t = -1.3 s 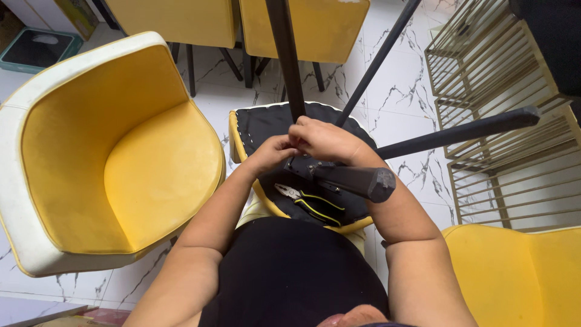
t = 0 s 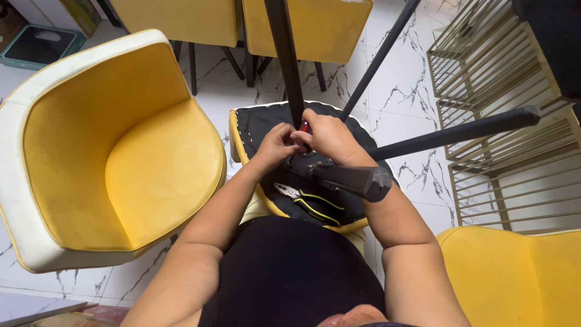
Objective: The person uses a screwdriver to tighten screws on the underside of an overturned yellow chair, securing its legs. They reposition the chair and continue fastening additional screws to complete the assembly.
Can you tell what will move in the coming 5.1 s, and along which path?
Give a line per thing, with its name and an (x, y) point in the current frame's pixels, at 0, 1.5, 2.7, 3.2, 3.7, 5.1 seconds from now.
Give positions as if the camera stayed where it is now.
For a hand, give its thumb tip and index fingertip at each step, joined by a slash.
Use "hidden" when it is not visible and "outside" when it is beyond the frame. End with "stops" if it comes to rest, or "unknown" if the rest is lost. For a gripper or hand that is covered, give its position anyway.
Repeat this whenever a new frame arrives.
red-handled screwdriver: (304, 132) (320, 103) (317, 102) (317, 102) (312, 102) (311, 106)
left hand: (302, 150)/(299, 139) (302, 119)/(307, 110) (310, 120)/(313, 117) (310, 120)/(314, 117) (308, 121)/(311, 118) (313, 112)/(314, 104)
right hand: (295, 135)/(306, 124) (322, 95)/(328, 87) (318, 94)/(324, 86) (317, 96)/(323, 88) (316, 73)/(316, 87) (311, 89)/(320, 89)

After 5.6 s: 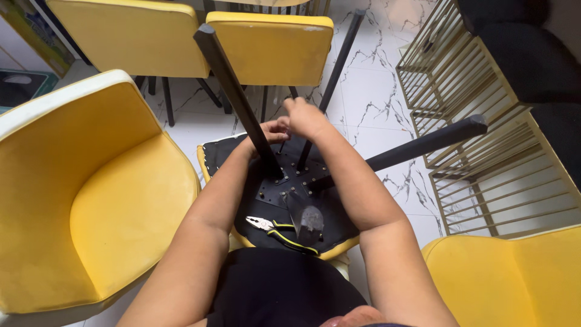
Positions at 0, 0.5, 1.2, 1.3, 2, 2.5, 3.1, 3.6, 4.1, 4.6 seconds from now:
right hand: (284, 120)/(288, 110) (281, 129)/(283, 119) (269, 117)/(278, 112) (282, 123)/(283, 119) (282, 135)/(282, 126) (288, 131)/(286, 123) (284, 135)/(283, 130) (287, 136)/(285, 129) (290, 139)/(288, 131) (292, 130)/(292, 125)

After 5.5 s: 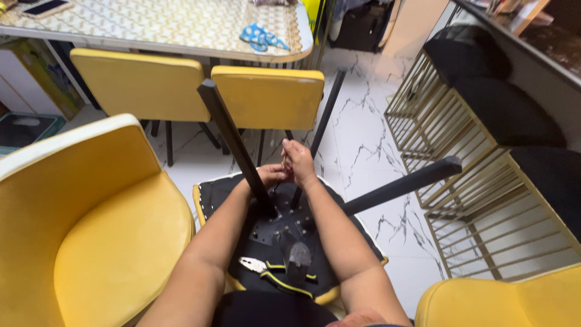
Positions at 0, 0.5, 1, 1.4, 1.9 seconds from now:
red-handled screwdriver: (284, 169) (288, 165) (289, 169) (292, 168) (336, 187)
left hand: (285, 175)/(292, 170) (290, 174)/(296, 166) (290, 176)/(291, 166) (294, 174)/(295, 169) (247, 171)/(245, 170)
right hand: (287, 141)/(287, 153) (291, 135)/(289, 147) (293, 134)/(290, 143) (293, 142)/(294, 142) (338, 158)/(338, 160)

